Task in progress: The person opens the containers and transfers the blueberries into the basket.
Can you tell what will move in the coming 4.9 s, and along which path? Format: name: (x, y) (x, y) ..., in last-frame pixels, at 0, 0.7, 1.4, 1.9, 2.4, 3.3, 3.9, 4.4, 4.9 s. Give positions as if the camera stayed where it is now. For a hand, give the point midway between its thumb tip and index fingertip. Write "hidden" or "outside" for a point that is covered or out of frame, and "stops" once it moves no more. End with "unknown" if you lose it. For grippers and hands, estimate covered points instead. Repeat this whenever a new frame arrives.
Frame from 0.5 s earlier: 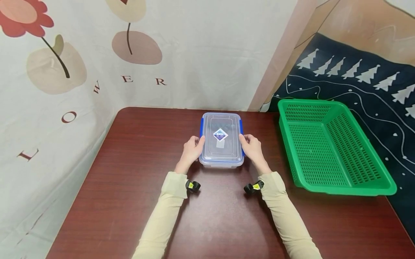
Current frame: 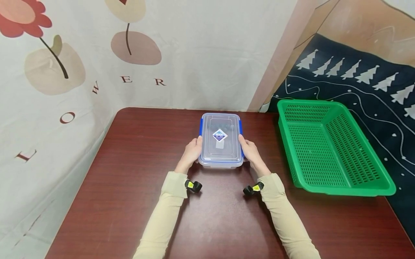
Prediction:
clear plastic lid with diamond label: (221, 138) (221, 137) (220, 138) (220, 139) (221, 139) (221, 135) (206, 134) (185, 138) (164, 149)
left hand: (195, 141) (193, 142) (193, 146) (192, 145) (192, 142) (195, 138) (180, 136) (157, 140) (136, 152)
right hand: (233, 139) (234, 139) (234, 138) (235, 145) (239, 143) (235, 141) (221, 142) (200, 148) (181, 158)

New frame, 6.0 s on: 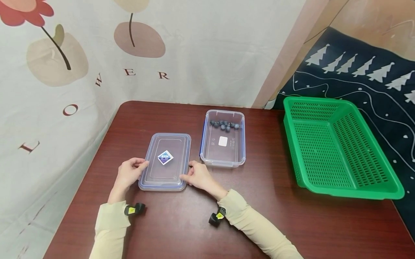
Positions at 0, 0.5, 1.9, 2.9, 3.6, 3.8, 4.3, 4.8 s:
left hand: (139, 163) (139, 164) (195, 134) (198, 136) stops
right hand: (178, 171) (179, 171) (214, 120) (220, 124) stops

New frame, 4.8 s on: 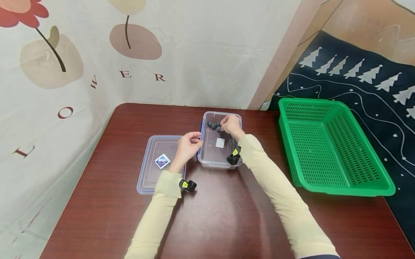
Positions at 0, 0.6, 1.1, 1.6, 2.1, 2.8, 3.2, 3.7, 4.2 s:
blueberry: (221, 127) (229, 114) (254, 105) (290, 105) (303, 116) hidden hidden hidden hidden
right hand: (216, 127) (224, 114) (250, 104) (285, 104) (297, 113) (297, 113) (283, 104) (259, 102) (234, 107)

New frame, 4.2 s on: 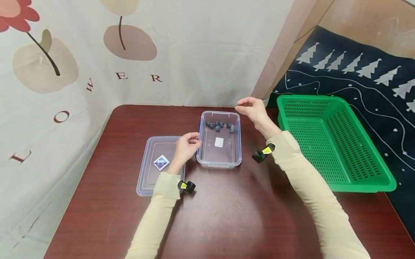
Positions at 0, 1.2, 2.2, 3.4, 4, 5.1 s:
blueberry: (218, 129) (218, 129) (218, 129) (215, 133) (216, 127) (265, 100)
right hand: (231, 106) (210, 119) (211, 128) (209, 132) (212, 126) (261, 101)

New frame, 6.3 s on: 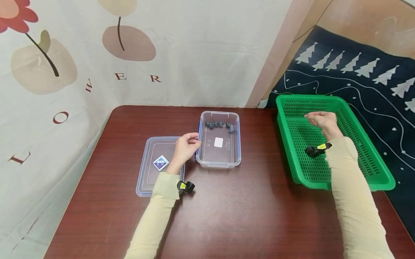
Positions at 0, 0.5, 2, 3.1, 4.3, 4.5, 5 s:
blueberry: (305, 117) (290, 128) hidden hidden hidden hidden hidden
right hand: (300, 115) (298, 112) (239, 102) (205, 118) (206, 126) (204, 128) (203, 130)

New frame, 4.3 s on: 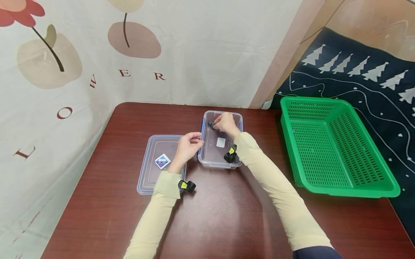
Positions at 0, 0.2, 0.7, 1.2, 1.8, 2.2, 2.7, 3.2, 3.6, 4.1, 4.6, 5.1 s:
blueberry: (213, 127) (212, 129) (211, 129) (213, 124) (230, 109) (255, 103) (292, 103) (309, 117) (306, 139) stops
right hand: (208, 126) (207, 128) (206, 130) (209, 123) (225, 110) (251, 103) (285, 103) (302, 116) (305, 121) (296, 111) (270, 103) (240, 104)

